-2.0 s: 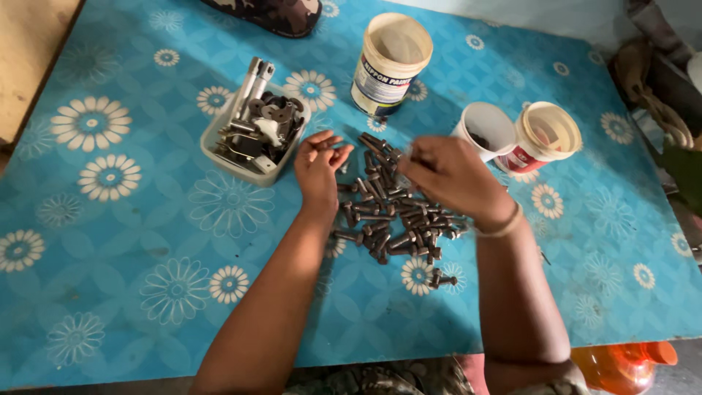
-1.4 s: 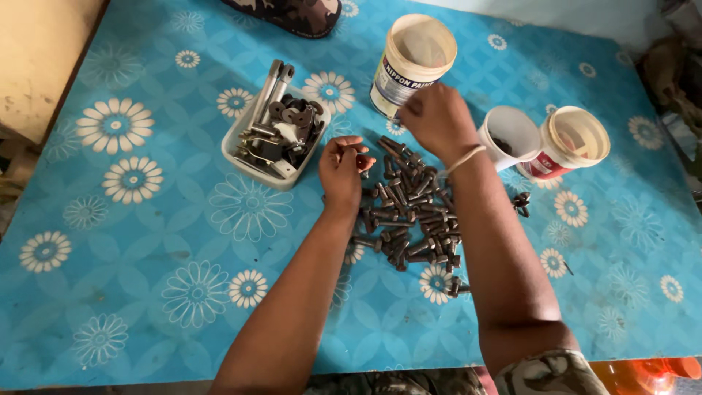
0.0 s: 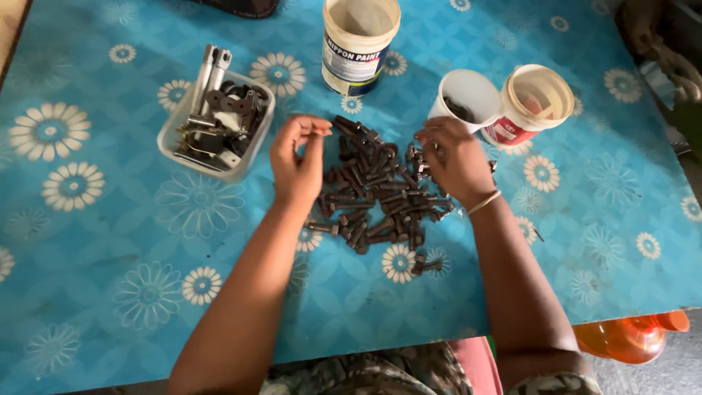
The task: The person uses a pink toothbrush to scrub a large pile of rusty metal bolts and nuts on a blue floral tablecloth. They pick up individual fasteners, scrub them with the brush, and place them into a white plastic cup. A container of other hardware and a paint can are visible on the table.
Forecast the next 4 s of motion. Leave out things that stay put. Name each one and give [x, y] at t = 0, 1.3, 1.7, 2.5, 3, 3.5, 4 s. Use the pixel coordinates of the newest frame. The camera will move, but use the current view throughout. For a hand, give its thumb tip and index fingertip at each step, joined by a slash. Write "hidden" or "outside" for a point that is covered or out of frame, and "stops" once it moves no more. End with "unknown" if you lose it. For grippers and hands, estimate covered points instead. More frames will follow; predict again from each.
left hand: [318, 130]/[324, 129] [374, 162]/[359, 113] [365, 139]/[359, 115] [355, 122]/[351, 113] [351, 123]/[353, 117] [343, 118]/[350, 116] [343, 116]/[350, 115]
right hand: [427, 144]/[420, 137] [381, 160]/[390, 124] [378, 190]/[375, 178] [473, 111]/[484, 104] [461, 119]/[461, 114] [436, 238]/[451, 222] [492, 128]/[503, 128]

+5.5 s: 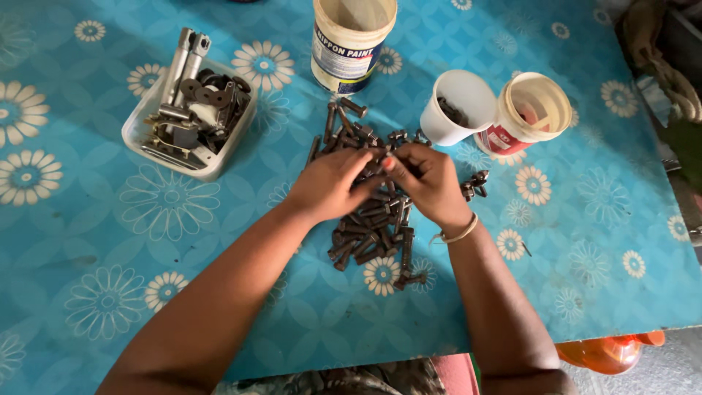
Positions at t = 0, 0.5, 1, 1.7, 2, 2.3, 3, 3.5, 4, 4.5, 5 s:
pink toothbrush: hidden [472, 230] [468, 175] [413, 164] [447, 152] [512, 128] [487, 130] [425, 186] [426, 159] [436, 147] [449, 142]
rusty bolt: hidden hidden hidden hidden hidden hidden hidden hidden [384, 178] [366, 152] [339, 79]
left hand: [382, 181]/[378, 150] [364, 166]/[369, 143] [350, 147]/[354, 111] [363, 174]/[366, 159] [371, 165]/[368, 155] [362, 158]/[366, 149] [359, 158]/[363, 147] [358, 153]/[362, 145] [389, 202]/[379, 176] [360, 165]/[359, 150] [335, 105]/[335, 105]
right hand: [387, 164]/[388, 164] [425, 191]/[445, 191] [470, 156]/[466, 155] [375, 170]/[381, 143] [419, 145]/[423, 132] [498, 108]/[516, 106] [471, 110]/[486, 105] [402, 201]/[413, 193] [392, 159]/[397, 155] [403, 150]/[404, 142] [417, 142]/[411, 116]

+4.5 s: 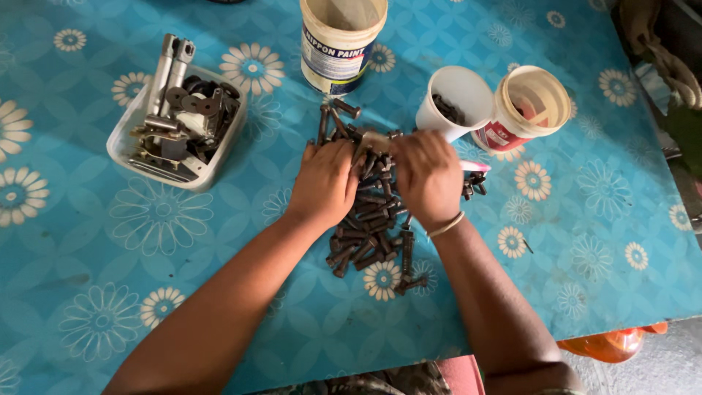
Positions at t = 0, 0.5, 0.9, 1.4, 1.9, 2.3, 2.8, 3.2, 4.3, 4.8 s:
pink toothbrush: [428, 156] [433, 146] [412, 148] [410, 152] [406, 126] [372, 143] [352, 151] [371, 135] [438, 117] [435, 128]
rusty bolt: [360, 154] [327, 80] hidden hidden hidden hidden hidden hidden hidden hidden
rusty bolt: hidden hidden hidden hidden [345, 135] [323, 126] [311, 133] [324, 130] hidden hidden
rusty hex bolt: [346, 109] [346, 109] [346, 109] [346, 109] [346, 109] [346, 109] [346, 109] hidden hidden [357, 118]
left hand: [354, 167]/[353, 152] [324, 108]/[325, 107] [344, 6]/outside [365, 182]/[344, 168] [341, 146]/[338, 131] [323, 135]/[320, 120] [305, 134]/[323, 143] [305, 133]/[315, 154] [357, 110]/[348, 103] [339, 119]/[349, 116]
right hand: [398, 151]/[398, 143] [412, 141]/[404, 114] [408, 150]/[410, 101] [411, 153]/[410, 140] [410, 134]/[413, 112] [390, 169]/[372, 139] [381, 176]/[356, 134] [393, 162]/[373, 116] [437, 126]/[442, 100] [427, 139]/[439, 116]

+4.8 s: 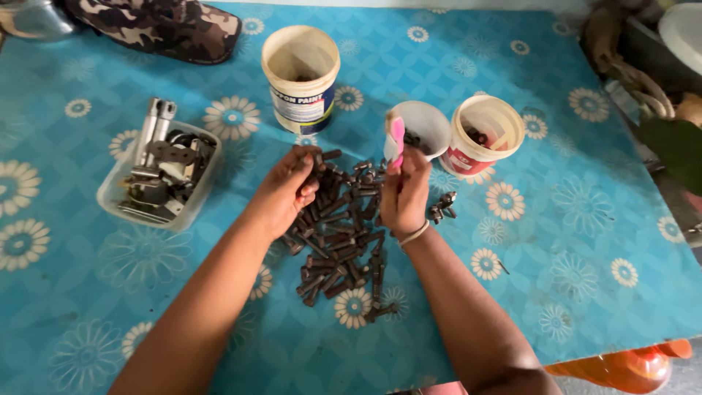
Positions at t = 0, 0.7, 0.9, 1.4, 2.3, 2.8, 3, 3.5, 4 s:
pink toothbrush: [398, 157] [341, 175] [376, 155] [387, 150] [405, 149] [406, 151] [407, 150] [350, 173] hidden
rusty hex bolt: [326, 156] [300, 162] [321, 151] [345, 86] [455, 104] stops
left hand: [308, 158]/[319, 155] [285, 162]/[297, 153] [313, 165]/[317, 154] [331, 118]/[340, 93] [327, 174]/[331, 167] [273, 127]/[268, 128] [192, 127]/[180, 123] [424, 70]/[429, 62] [397, 113]/[399, 108]
right hand: [392, 167]/[399, 146] [358, 189]/[355, 167] [377, 169]/[377, 153] [388, 162]/[390, 145] [402, 154]/[409, 137] [403, 156]/[410, 139] [404, 157]/[411, 141] [354, 188]/[349, 165] [361, 186]/[358, 167]

